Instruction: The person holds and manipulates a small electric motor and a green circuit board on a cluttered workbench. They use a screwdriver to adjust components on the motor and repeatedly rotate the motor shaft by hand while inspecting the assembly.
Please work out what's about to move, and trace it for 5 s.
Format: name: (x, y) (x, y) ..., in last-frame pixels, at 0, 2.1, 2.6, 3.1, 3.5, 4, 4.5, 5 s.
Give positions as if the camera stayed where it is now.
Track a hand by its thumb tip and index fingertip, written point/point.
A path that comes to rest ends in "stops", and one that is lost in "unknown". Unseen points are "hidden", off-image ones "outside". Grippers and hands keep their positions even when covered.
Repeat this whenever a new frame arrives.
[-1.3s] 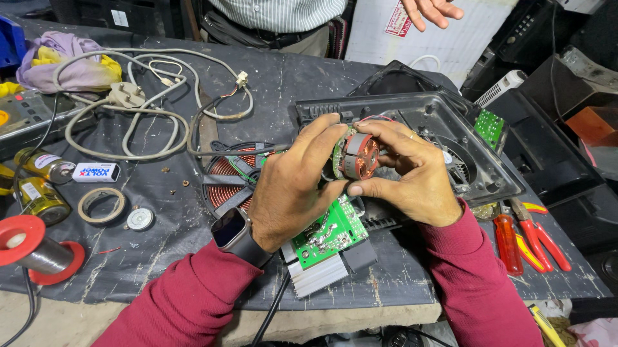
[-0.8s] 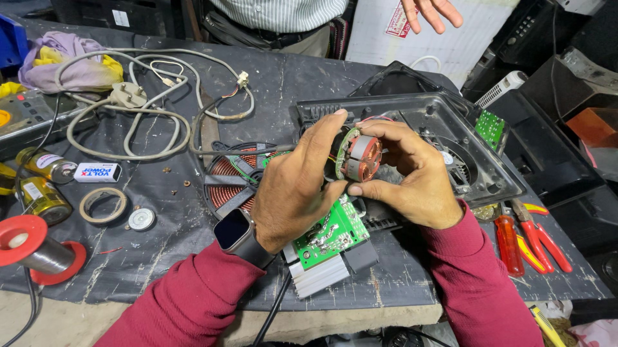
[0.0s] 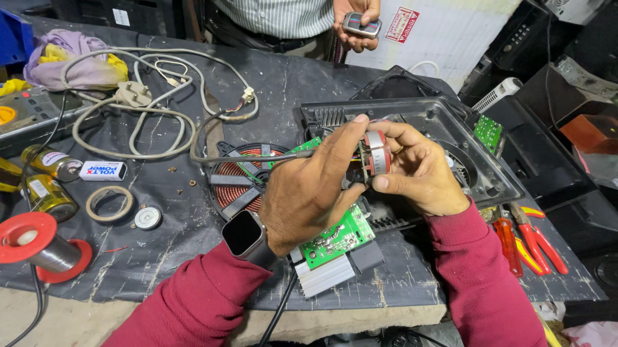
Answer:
small electric motor with round circuit board and metal cap: (368, 157) (368, 164) (366, 163) (361, 154) (358, 168) (378, 174) stops
left hand: (358, 191)/(355, 118) (367, 197)/(344, 118) (370, 193)/(342, 115) (372, 184)/(339, 113) (373, 195)/(335, 109) (373, 202)/(368, 132) (367, 191)/(369, 130) (373, 194)/(370, 134)

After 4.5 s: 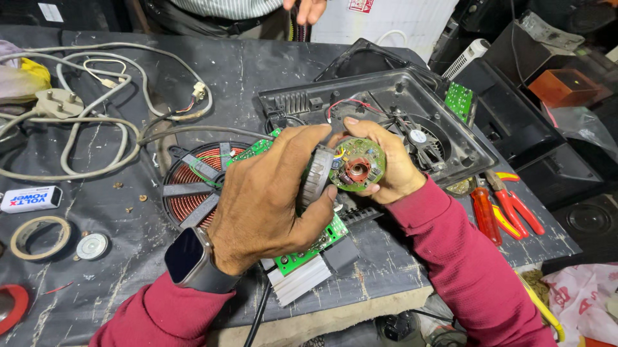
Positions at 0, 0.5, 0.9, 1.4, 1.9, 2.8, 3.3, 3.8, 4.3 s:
small electric motor with round circuit board and metal cap: (348, 168) (349, 167) (353, 164) (352, 165) (351, 165) (347, 156) (345, 155) (345, 160) (349, 161)
left hand: (332, 191)/(323, 123) (338, 194)/(325, 126) (340, 221)/(339, 131) (338, 219)/(340, 134) (345, 224)/(342, 135) (337, 210)/(329, 133) (339, 208)/(339, 125) (334, 212)/(336, 139) (336, 204)/(343, 140)
right hand: (354, 118)/(336, 152) (366, 105)/(334, 150) (375, 98)/(333, 125) (375, 98)/(333, 117) (375, 97)/(331, 126) (377, 100)/(333, 150) (372, 97)/(341, 158) (365, 118)/(331, 144) (367, 99)/(334, 135)

